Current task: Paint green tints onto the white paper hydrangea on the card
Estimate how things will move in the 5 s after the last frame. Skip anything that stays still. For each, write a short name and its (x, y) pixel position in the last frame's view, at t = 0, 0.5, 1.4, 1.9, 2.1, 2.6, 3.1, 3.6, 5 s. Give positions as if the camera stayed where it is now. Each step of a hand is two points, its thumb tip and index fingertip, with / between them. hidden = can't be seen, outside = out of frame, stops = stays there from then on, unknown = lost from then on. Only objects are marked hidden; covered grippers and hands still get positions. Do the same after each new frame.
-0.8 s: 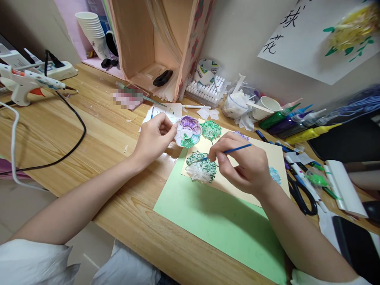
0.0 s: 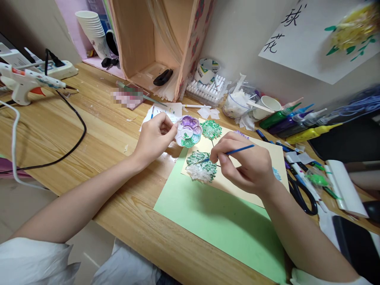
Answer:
thin blue paintbrush: (227, 154) (231, 156) (240, 149) (225, 150) (230, 150) (229, 151) (253, 145) (259, 140) (223, 149)
right hand: (219, 152)/(213, 164) (218, 153)/(212, 166) (226, 148)/(218, 159) (220, 150)/(216, 161) (221, 150)/(216, 161) (220, 150)/(215, 162) (237, 142)/(227, 152) (247, 138)/(232, 147) (216, 149)/(211, 160)

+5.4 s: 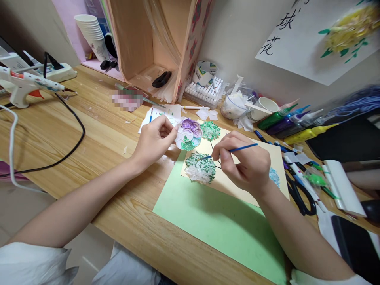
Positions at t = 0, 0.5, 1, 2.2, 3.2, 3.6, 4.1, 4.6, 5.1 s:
thin blue paintbrush: (230, 151) (223, 151) (231, 148) (234, 142) (227, 153) (222, 154) (241, 147) (263, 155) (210, 164)
right hand: (218, 150)/(212, 161) (219, 150)/(214, 163) (218, 148)/(212, 159) (229, 142)/(217, 148) (219, 151)/(212, 160) (215, 153)/(209, 163) (229, 145)/(218, 151) (244, 150)/(227, 162) (205, 163)/(201, 173)

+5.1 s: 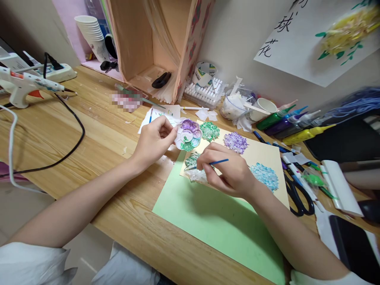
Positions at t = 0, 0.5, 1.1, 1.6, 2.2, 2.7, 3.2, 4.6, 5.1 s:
thin blue paintbrush: (209, 164) (210, 163) (212, 158) (218, 157) (218, 158) (229, 156) (234, 144) (216, 164) (218, 163)
right hand: (205, 163)/(201, 173) (205, 162)/(201, 172) (208, 158)/(204, 167) (213, 156)/(207, 166) (211, 158)/(205, 167) (219, 154)/(210, 165) (226, 144)/(214, 150) (210, 161)/(204, 173) (211, 160)/(206, 173)

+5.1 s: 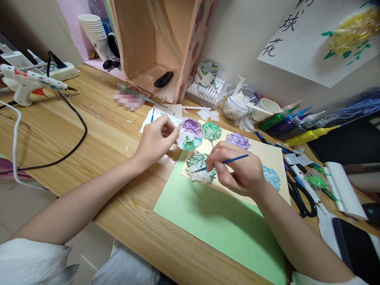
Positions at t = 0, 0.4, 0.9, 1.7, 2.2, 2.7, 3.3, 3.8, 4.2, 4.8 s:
thin blue paintbrush: (221, 163) (219, 164) (211, 169) (214, 170) (213, 170) (208, 170) (246, 146) (241, 144) (239, 153) (221, 158)
right hand: (214, 160)/(208, 173) (213, 161)/(208, 174) (206, 166)/(203, 179) (209, 166)/(205, 180) (208, 168)/(206, 180) (205, 167)/(202, 179) (237, 144)/(223, 151) (233, 143)/(219, 149) (234, 149)/(222, 159) (216, 158)/(211, 166)

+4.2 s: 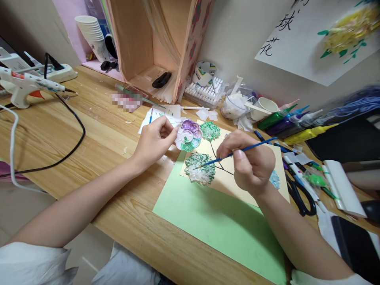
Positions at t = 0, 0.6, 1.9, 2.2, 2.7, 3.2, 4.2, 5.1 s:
thin blue paintbrush: (236, 153) (219, 158) (229, 154) (234, 153) (224, 157) (238, 144) (224, 149) (234, 147)
right hand: (232, 149)/(220, 159) (214, 158)/(209, 166) (223, 154)/(215, 163) (225, 153)/(218, 161) (219, 157)/(212, 164) (230, 143)/(219, 148) (219, 147)/(212, 157) (225, 145)/(216, 156)

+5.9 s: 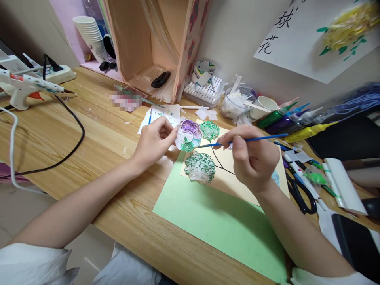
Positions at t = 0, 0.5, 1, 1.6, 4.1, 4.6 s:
thin blue paintbrush: (242, 141) (250, 145) (220, 156) (224, 157) hidden (257, 165)
small flower-shaped paint palette: (188, 135) (188, 135) (188, 135) (188, 135) (180, 127) (190, 138)
left hand: (182, 130)/(173, 135) (181, 129)/(173, 135) (180, 129)/(172, 134) (180, 130)/(172, 135) (173, 121)/(165, 126) (181, 130)/(172, 137)
right hand: (232, 138)/(220, 146) (239, 142)/(225, 153) (211, 155)/(206, 165) (214, 154)/(209, 167) unknown

